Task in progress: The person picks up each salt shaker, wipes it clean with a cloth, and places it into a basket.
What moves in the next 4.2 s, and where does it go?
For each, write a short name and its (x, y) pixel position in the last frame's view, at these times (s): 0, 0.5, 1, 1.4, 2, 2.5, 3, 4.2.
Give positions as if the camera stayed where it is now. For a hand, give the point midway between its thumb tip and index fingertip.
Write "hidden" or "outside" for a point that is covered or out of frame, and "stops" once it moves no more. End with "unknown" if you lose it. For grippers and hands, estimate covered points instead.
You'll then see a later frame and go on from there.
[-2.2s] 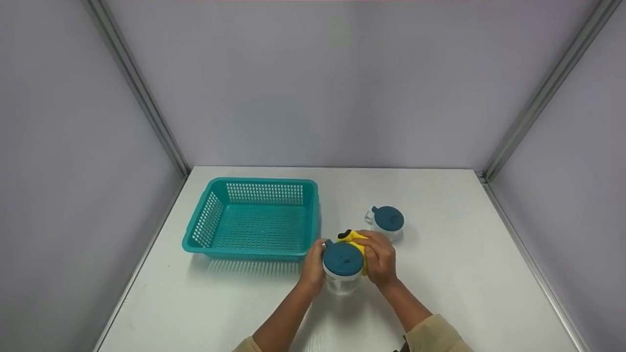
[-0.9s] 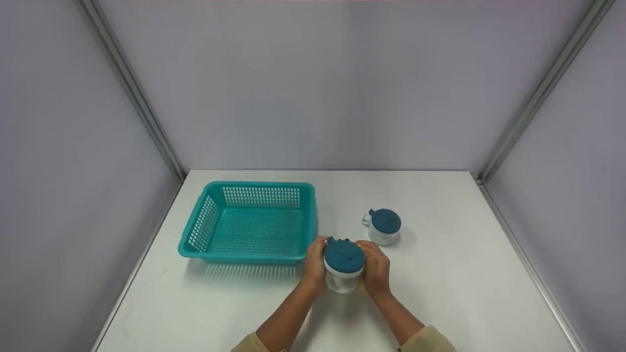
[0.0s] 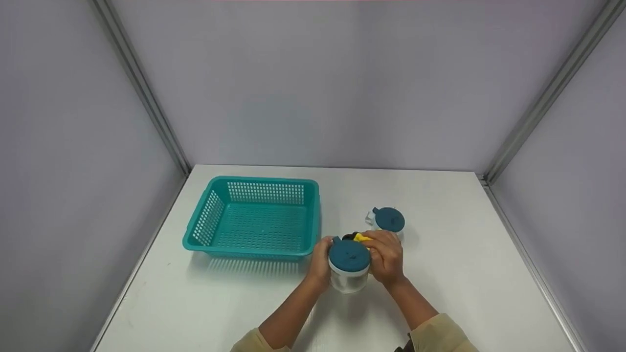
clear salt shaker with teal lid: (349, 264) (347, 263) (347, 264) (348, 263) (346, 259) (340, 254) (342, 254) (349, 247)
yellow cloth with black trim: (363, 241) (359, 239) (356, 239) (363, 243) (370, 255) (369, 259) (369, 261) (374, 257)
left hand: (333, 245) (334, 241) (332, 243) (333, 241) (328, 240) (321, 234) stops
right hand: (366, 245) (365, 244) (364, 246) (368, 250) (373, 255) (375, 256) (367, 254) (359, 257)

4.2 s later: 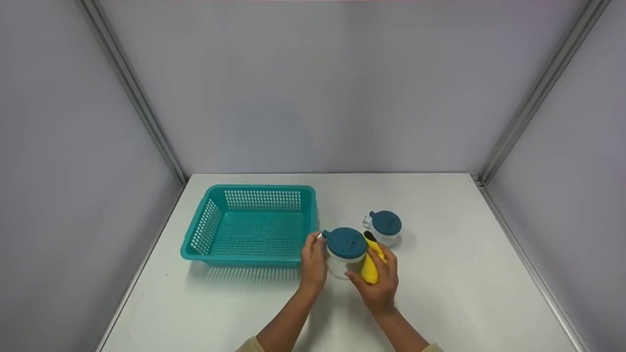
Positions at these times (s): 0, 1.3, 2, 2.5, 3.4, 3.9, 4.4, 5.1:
yellow cloth with black trim: (372, 260) (373, 260) (371, 265) (368, 270) (359, 278) (359, 275) (353, 274) (353, 276)
left hand: (322, 237) (325, 252) stops
right hand: (357, 261) (362, 259) (363, 263) (359, 271) (344, 282) (342, 277) (335, 272) (329, 274)

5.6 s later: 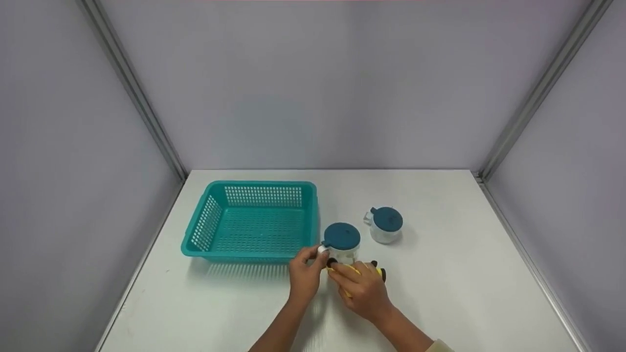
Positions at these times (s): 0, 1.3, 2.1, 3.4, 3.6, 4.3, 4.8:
clear salt shaker with teal lid: (341, 242) (340, 239) (340, 240) (339, 243) (341, 245) (342, 250) (347, 263)
yellow cloth with black trim: (355, 274) (355, 267) (356, 267) (369, 260) (369, 254) (356, 249) (358, 250)
left hand: (325, 250) (323, 246) (323, 246) (320, 250) (323, 251) (328, 256) (331, 263)
right hand: (331, 274) (335, 267) (336, 268) (355, 258) (353, 254) (342, 249) (346, 244)

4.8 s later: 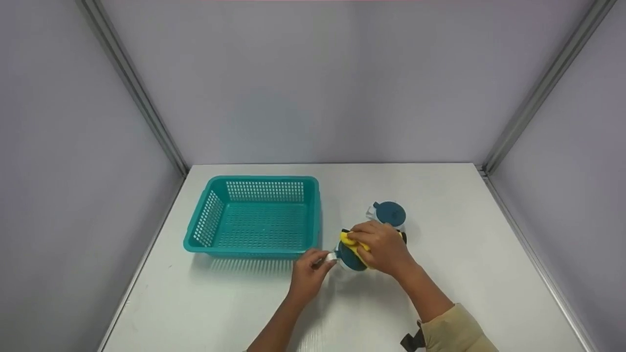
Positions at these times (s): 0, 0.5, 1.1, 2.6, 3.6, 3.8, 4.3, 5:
left hand: (334, 258) (329, 257) (326, 254) (328, 251) (321, 246) stops
right hand: (349, 239) (360, 236) (355, 244) (342, 255) (359, 243) (360, 242) (367, 233) (370, 228)

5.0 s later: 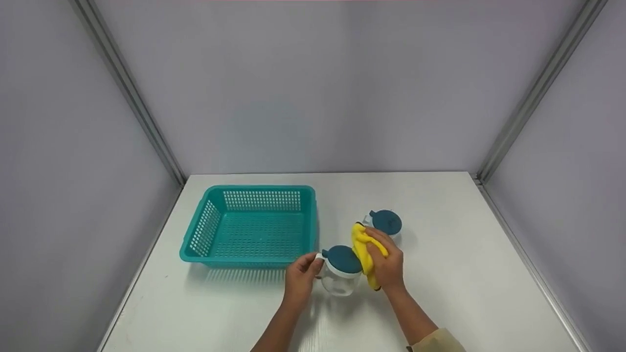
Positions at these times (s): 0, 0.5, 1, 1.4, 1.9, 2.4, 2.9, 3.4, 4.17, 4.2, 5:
clear salt shaker with teal lid: (341, 268) (338, 268) (342, 271) (341, 270) (347, 270) (348, 270) (348, 269) (346, 269) (339, 265) (339, 264) (341, 252)
yellow cloth with black trim: (368, 253) (362, 256) (363, 254) (360, 251) (366, 245) (362, 244) (350, 247) (352, 251) (361, 254) (361, 254) (349, 263)
right hand: (366, 236) (361, 240) (360, 241) (360, 241) (366, 237) (359, 235) (338, 243) (329, 253) (339, 258) (339, 258) (329, 266)

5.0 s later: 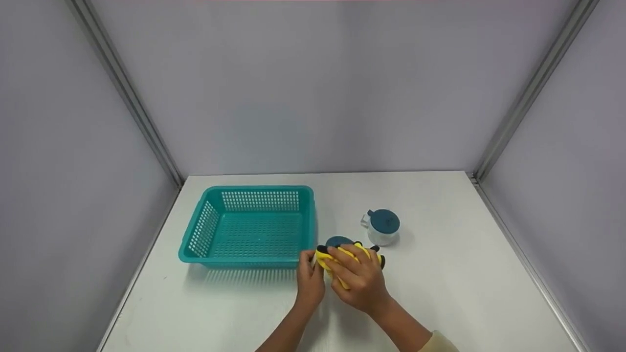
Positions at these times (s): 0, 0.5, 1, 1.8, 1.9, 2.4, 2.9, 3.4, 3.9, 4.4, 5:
clear salt shaker with teal lid: (339, 251) (335, 250) (331, 246) (332, 244) (333, 244) (336, 242) (336, 240) (334, 239) stops
yellow cloth with black trim: (347, 261) (347, 264) (352, 263) (357, 269) (356, 270) (361, 266) (361, 265) (356, 260) (348, 260) (344, 266) (350, 265)
left hand: (320, 253) (316, 251) (309, 245) (309, 245) (310, 245) (318, 248) (319, 245) (317, 245) stops
right hand: (328, 265) (334, 267) (350, 256) (363, 242) (363, 241) (368, 243) (367, 244) (359, 249) (340, 261) (326, 274) (333, 271)

